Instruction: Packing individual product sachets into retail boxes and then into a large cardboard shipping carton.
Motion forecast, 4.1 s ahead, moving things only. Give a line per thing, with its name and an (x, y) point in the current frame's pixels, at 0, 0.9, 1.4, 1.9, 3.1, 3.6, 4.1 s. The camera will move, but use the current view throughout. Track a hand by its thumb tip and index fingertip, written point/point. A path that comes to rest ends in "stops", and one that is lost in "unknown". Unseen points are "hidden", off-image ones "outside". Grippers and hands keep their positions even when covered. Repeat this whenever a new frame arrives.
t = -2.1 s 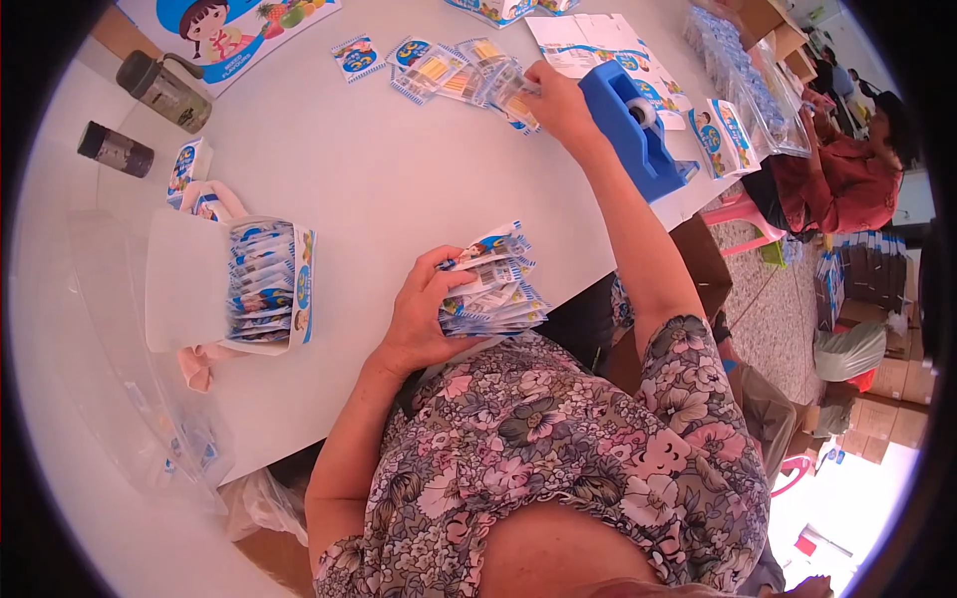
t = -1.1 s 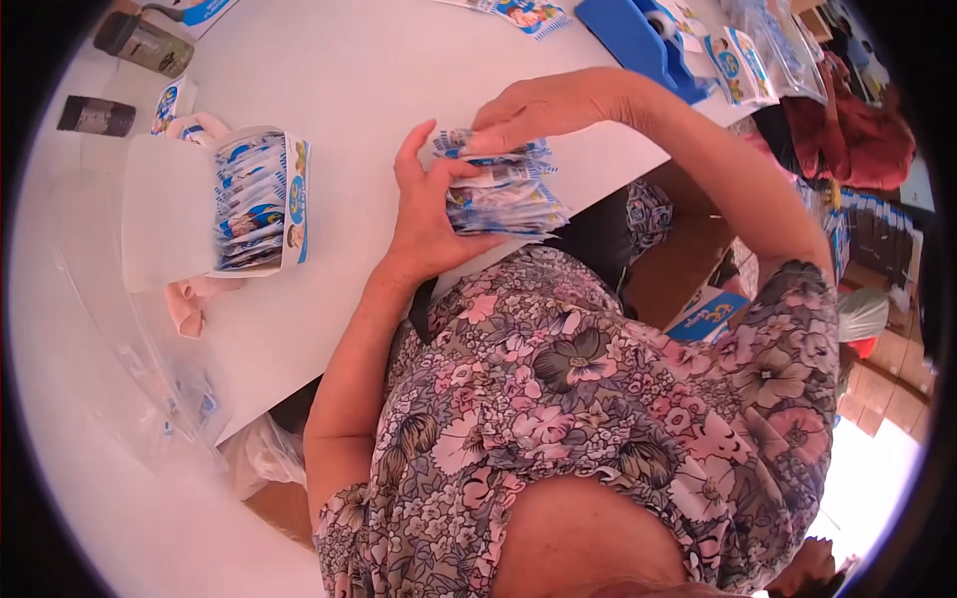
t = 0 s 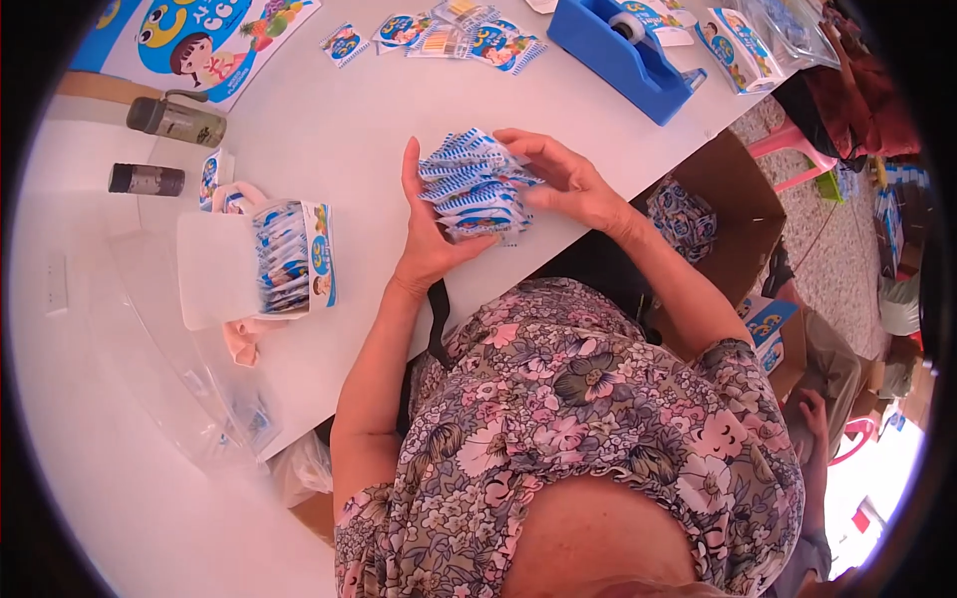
stack of blue and white sachets: (476, 184) (490, 182) (462, 178) (491, 157) (368, 206) (365, 211) (371, 202)
filled white and blue retail box: (290, 259) (290, 259) (290, 259) (285, 262) (365, 211) (359, 216) (367, 211)
left hand: (498, 242)/(415, 140) (515, 240)/(440, 144) (483, 236)/(394, 153) (332, 277)/(242, 311) (428, 250)/(356, 206) (434, 263)/(361, 199) (435, 263)/(366, 198)
right hand: (529, 207)/(502, 135) (504, 248)/(500, 118) (472, 243)/(452, 139) (519, 180)/(480, 115) (375, 173)/(373, 155) (375, 177)/(370, 159) (374, 151)/(372, 146)

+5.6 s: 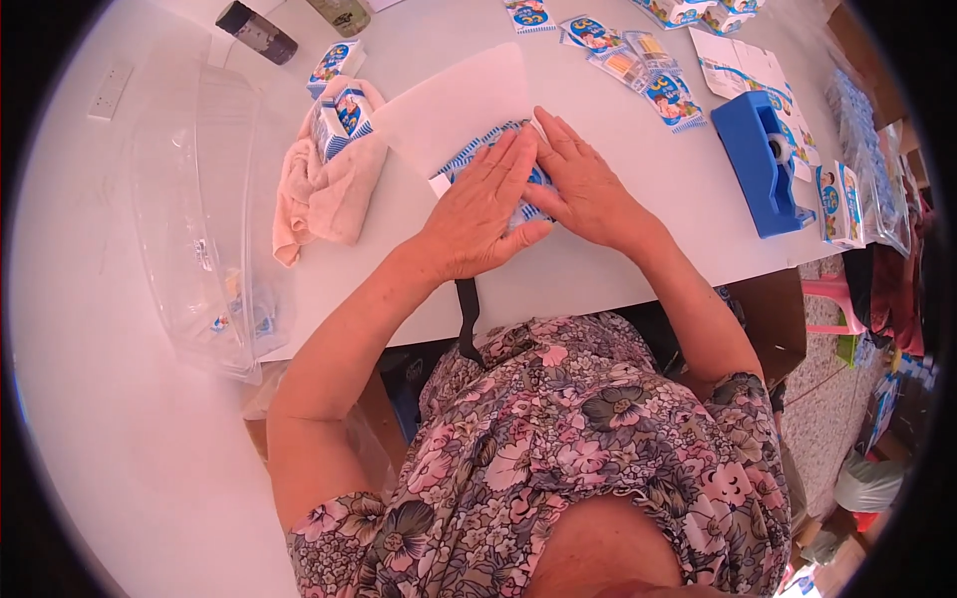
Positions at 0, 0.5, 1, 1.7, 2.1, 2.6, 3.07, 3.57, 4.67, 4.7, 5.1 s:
filled white and blue retail box: (490, 176) (503, 184) (494, 183) (497, 178) (499, 181) (503, 181) (503, 195) (507, 207) (520, 160) stops
left hand: (547, 232)/(532, 143) (512, 208)/(501, 137) (511, 226)/(503, 185) (551, 231)/(539, 165) (559, 231)/(548, 162) (575, 241)/(552, 145) (531, 258)/(568, 192) (505, 268)/(508, 218) (497, 213)/(496, 186) (497, 214)/(497, 187) (494, 225)/(496, 201)
right hand: (522, 191)/(530, 127) (548, 171)/(547, 124) (530, 192)/(538, 153) (556, 162)/(558, 143) (541, 181)/(542, 126) (565, 155)/(541, 130) (455, 80)/(442, 136) (483, 218)/(447, 188) (563, 208)/(535, 164) (563, 208)/(534, 165) (562, 215)/(540, 178)

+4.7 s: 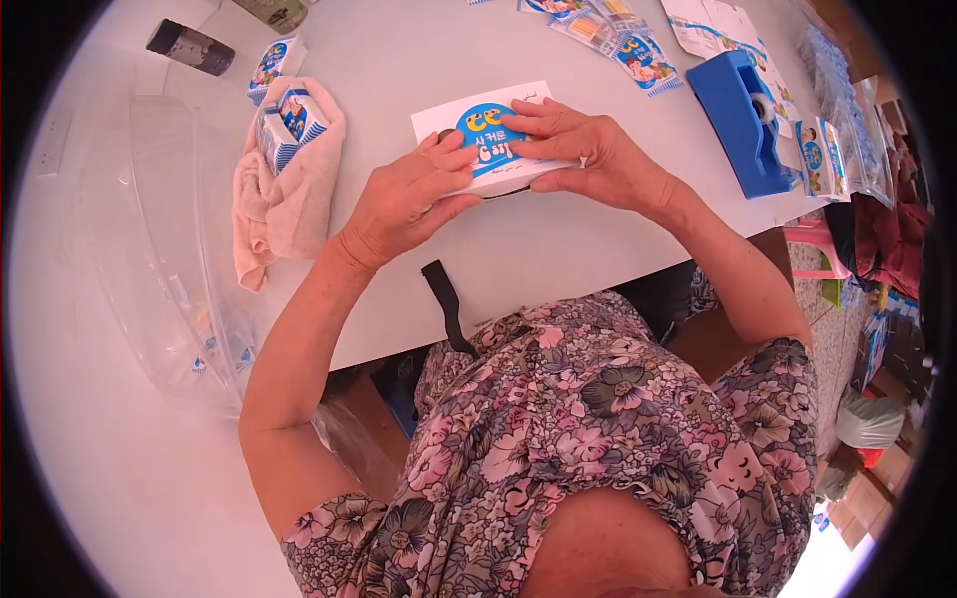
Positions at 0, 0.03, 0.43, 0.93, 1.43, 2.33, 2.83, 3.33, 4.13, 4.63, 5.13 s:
filled white and blue retail box: (489, 144) (490, 144) (488, 146) (499, 136) (591, 144) (618, 148) (621, 150) (627, 143) (623, 145) (609, 219) (854, 102)
strip of clear tape: hidden hidden hidden hidden hidden (777, 174) (785, 184) (625, 193) hidden hidden hidden
left hand: (470, 204)/(466, 175) (470, 204)/(467, 176) (468, 216)/(468, 191) (467, 196)/(445, 172) (562, 179)/(539, 136) (563, 199)/(596, 129) (566, 198)/(598, 128) (590, 190)/(599, 112) (595, 196)/(592, 115) (543, 242)/(568, 131) (516, 184)/(509, 121)
right hand: (542, 190)/(506, 146) (541, 190)/(506, 148) (542, 198)/(513, 161) (518, 188)/(495, 158) (680, 208)/(690, 186) (780, 156)/(774, 157) (790, 198)/(785, 196) (632, 199)/(624, 214) (604, 151)/(632, 80) (607, 276)/(607, 179) (829, 126)/(860, 111)

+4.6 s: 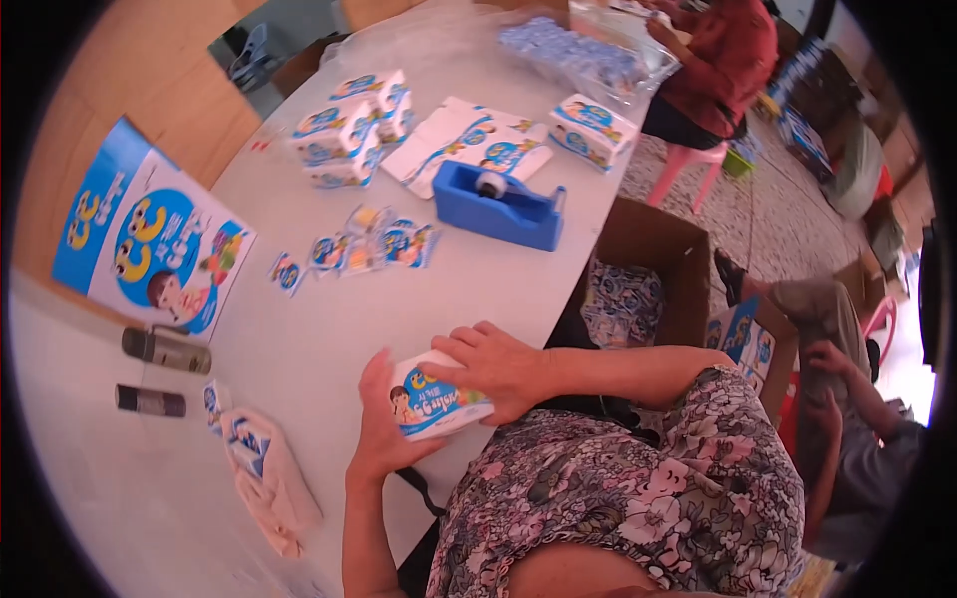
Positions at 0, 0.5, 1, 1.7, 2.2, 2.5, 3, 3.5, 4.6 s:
filled white and blue retail box: (438, 395) (516, 94) (425, 59) (320, 111) stops
empty foldable white and blue retail box: (471, 147) (471, 147) (471, 147) (471, 147) (471, 147) (465, 162) (469, 146) (303, 324) (410, 432)
left hand: (435, 429)/(384, 355) (401, 400)/(363, 366) (415, 411)/(378, 379) (416, 404)/(383, 376) (416, 407)/(386, 379) (416, 413)/(389, 386) (415, 402)/(388, 380) (374, 353)/(234, 361) (414, 422)/(297, 423)
right hand: (491, 415)/(426, 366) (536, 127)/(551, 67) (435, 73)/(455, 31) (387, 132)/(394, 103) (498, 153)/(494, 133) (466, 156)/(443, 129) (470, 115)/(459, 98) (368, 262)/(373, 250) (475, 433)/(405, 407)

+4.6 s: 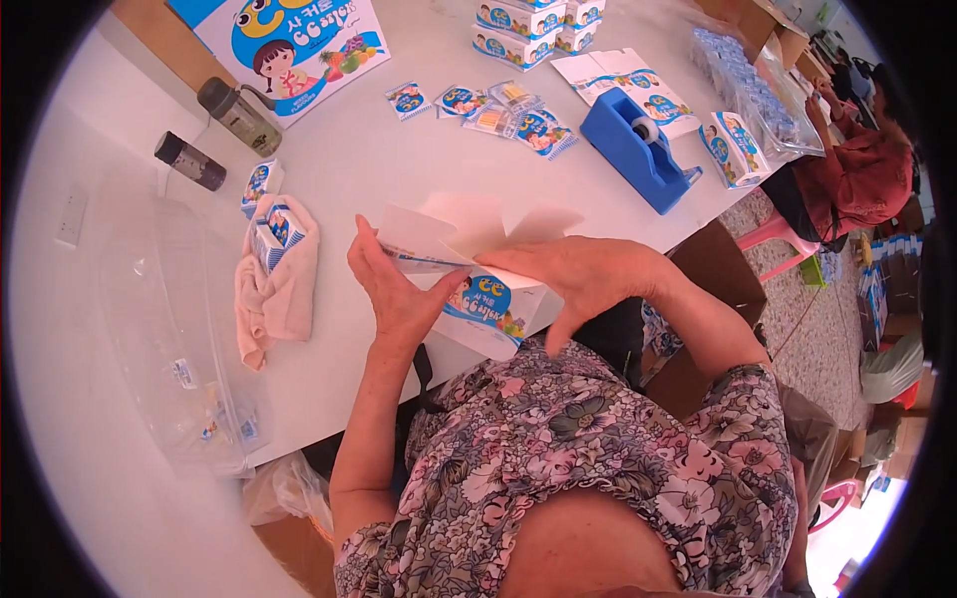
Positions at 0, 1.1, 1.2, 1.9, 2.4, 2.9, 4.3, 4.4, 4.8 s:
empty foldable white and blue retail box: (476, 281) (439, 250) (448, 254) (448, 248) (470, 256) (491, 269) (327, 275) stops
large brown cardboard carton: (695, 306) (695, 306) (695, 306) (695, 306) (695, 306) (695, 306) (692, 326) (700, 328) (726, 331)
left hand: (469, 282)/(359, 220) (469, 306)/(376, 256) (473, 317)/(391, 255) (448, 290)/(433, 243) (439, 267)/(427, 249) (450, 266)/(427, 236) (627, 320)/(606, 280) (636, 323)/(613, 298) (645, 320)/(641, 318)
right hand: (532, 317)/(487, 254) (481, 267)/(472, 260) (478, 268)/(471, 265) (489, 243)/(473, 220) (473, 239)/(455, 206) (491, 230)/(481, 195) (686, 402)/(688, 399) (691, 402)/(694, 403) (713, 415)/(716, 411)

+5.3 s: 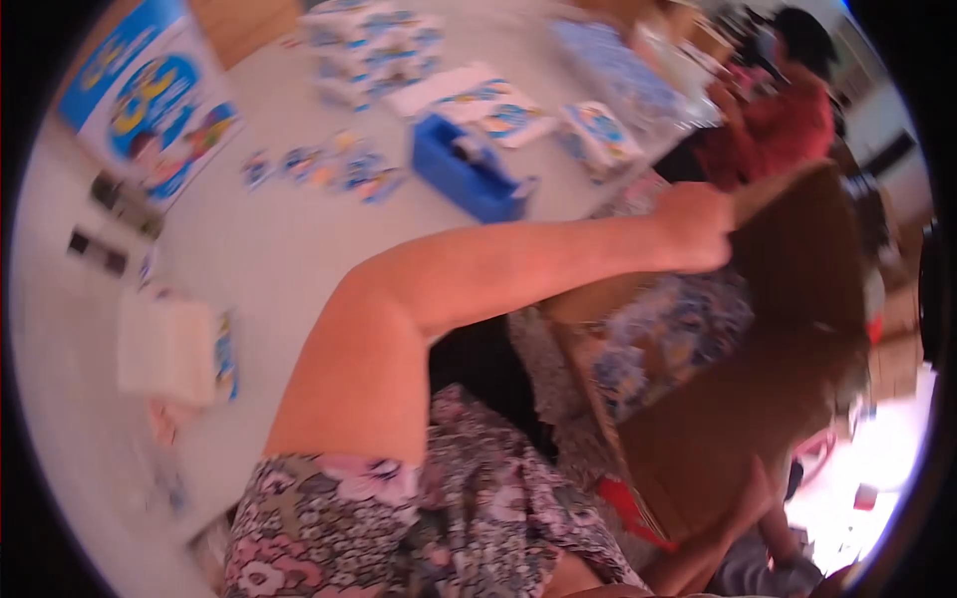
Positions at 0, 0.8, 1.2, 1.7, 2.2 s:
large brown cardboard carton: (710, 344) (340, 128) (181, 188) (310, 113) (278, 89)

